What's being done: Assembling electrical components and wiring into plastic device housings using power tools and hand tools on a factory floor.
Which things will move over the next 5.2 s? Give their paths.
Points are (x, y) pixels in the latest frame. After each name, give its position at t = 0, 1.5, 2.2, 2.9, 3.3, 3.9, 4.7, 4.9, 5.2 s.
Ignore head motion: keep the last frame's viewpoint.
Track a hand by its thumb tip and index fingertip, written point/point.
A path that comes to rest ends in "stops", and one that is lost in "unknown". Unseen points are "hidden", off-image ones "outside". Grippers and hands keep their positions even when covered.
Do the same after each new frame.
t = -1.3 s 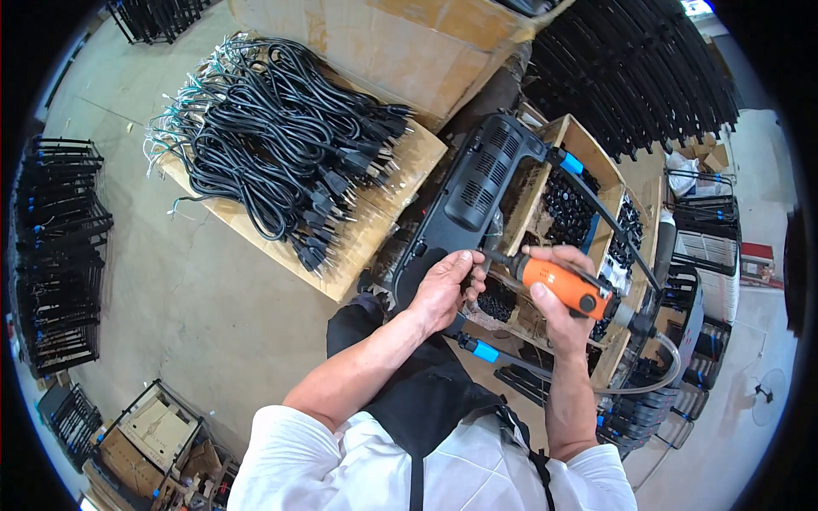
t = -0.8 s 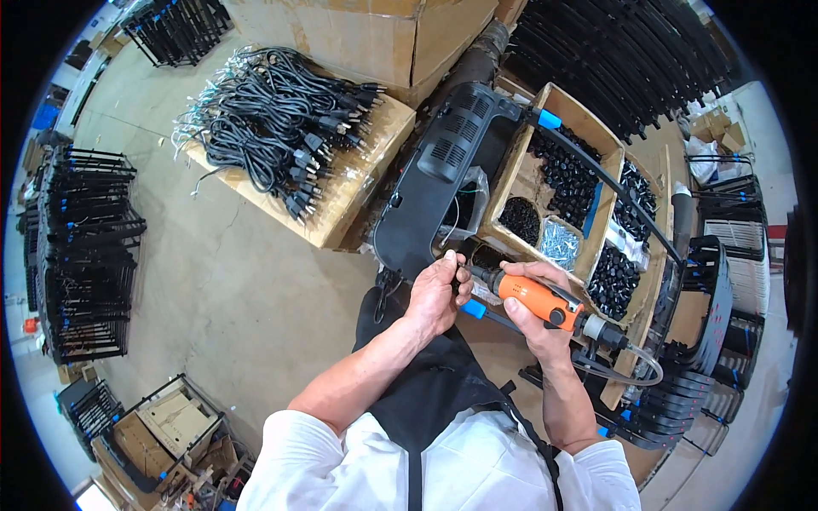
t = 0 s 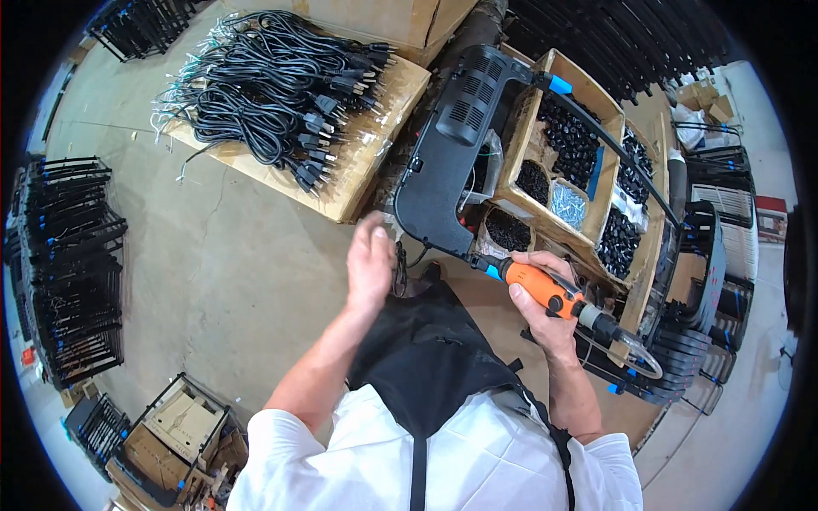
orange pneumatic screwdriver: (547, 291) (526, 292) (495, 276) (472, 262) (487, 259) (480, 212) (443, 195) (445, 195) (478, 194)
handful of small black screws: hidden (431, 280) (434, 274) (421, 267) (414, 263) (420, 228) hidden hidden hidden
left hand: (385, 229)/(387, 219) (431, 253)/(444, 258) (431, 246)/(445, 251) (422, 247)/(432, 254) (413, 232)/(425, 240) (414, 197)/(431, 200) (411, 217)/(424, 226) (408, 213)/(418, 225) (404, 193)/(417, 199)
right hand: (513, 290)/(531, 258) (491, 293)/(500, 261) (463, 281)/(469, 245) (442, 268)/(444, 244) (450, 264)/(455, 226) (444, 220)/(451, 182) (418, 203)/(418, 178) (417, 201)/(417, 175) (441, 198)/(445, 160)

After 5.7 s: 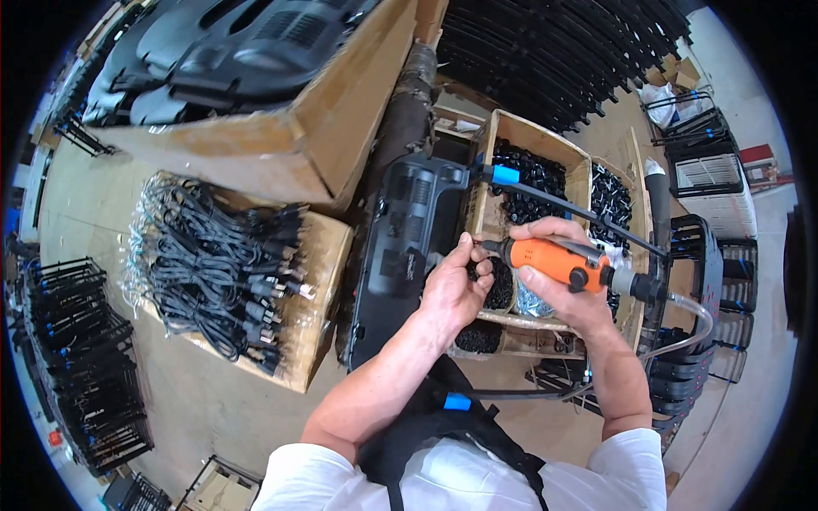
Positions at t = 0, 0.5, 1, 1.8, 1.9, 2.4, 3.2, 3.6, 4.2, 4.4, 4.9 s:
orange pneumatic screwdriver: (560, 263) (536, 147) (512, 151) (520, 147) (530, 146) (506, 134) (473, 124) (469, 125) (471, 124) (480, 135) (473, 151)
handful of small black screws: (473, 270) (479, 241) (476, 227) (470, 207) (469, 202) (457, 190) hidden hidden hidden (440, 208) (428, 207)
left hand: (462, 233)/(476, 239) (472, 217)/(486, 216) (465, 207)/(474, 205) (454, 181)/(468, 181) (451, 177)/(463, 176) (438, 167)/(452, 169) (451, 200)/(461, 201) (439, 194)/(453, 194) (437, 186)/(452, 186) (419, 181)/(434, 182) (407, 182)/(421, 179)
right hand: (522, 274)/(531, 229) (509, 157)/(512, 129) (489, 167)/(488, 148) (495, 159)/(495, 129) (500, 161)/(498, 128) (475, 150)/(475, 118) (448, 144)/(446, 122) (447, 147)/(446, 129) (447, 145)/(446, 122) (454, 153)/(452, 118) (445, 173)/(441, 135)

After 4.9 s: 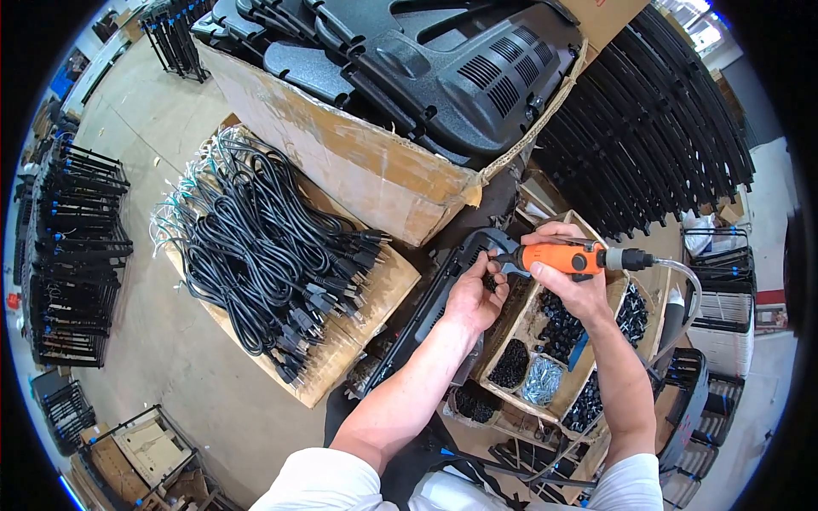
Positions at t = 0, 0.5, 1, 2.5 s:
orange pneumatic screwdriver: (562, 258) (518, 242) (511, 237) (500, 461)
handful of small black screws: (489, 281) (485, 285) (486, 374) hidden
left hand: (481, 251)/(493, 253) (474, 264)/(488, 261) (486, 354)/(497, 357) (472, 448)/(446, 434)
right hand: (535, 268)/(540, 231) (488, 256)/(492, 228) (484, 250)/(486, 229) (505, 463)/(504, 459)

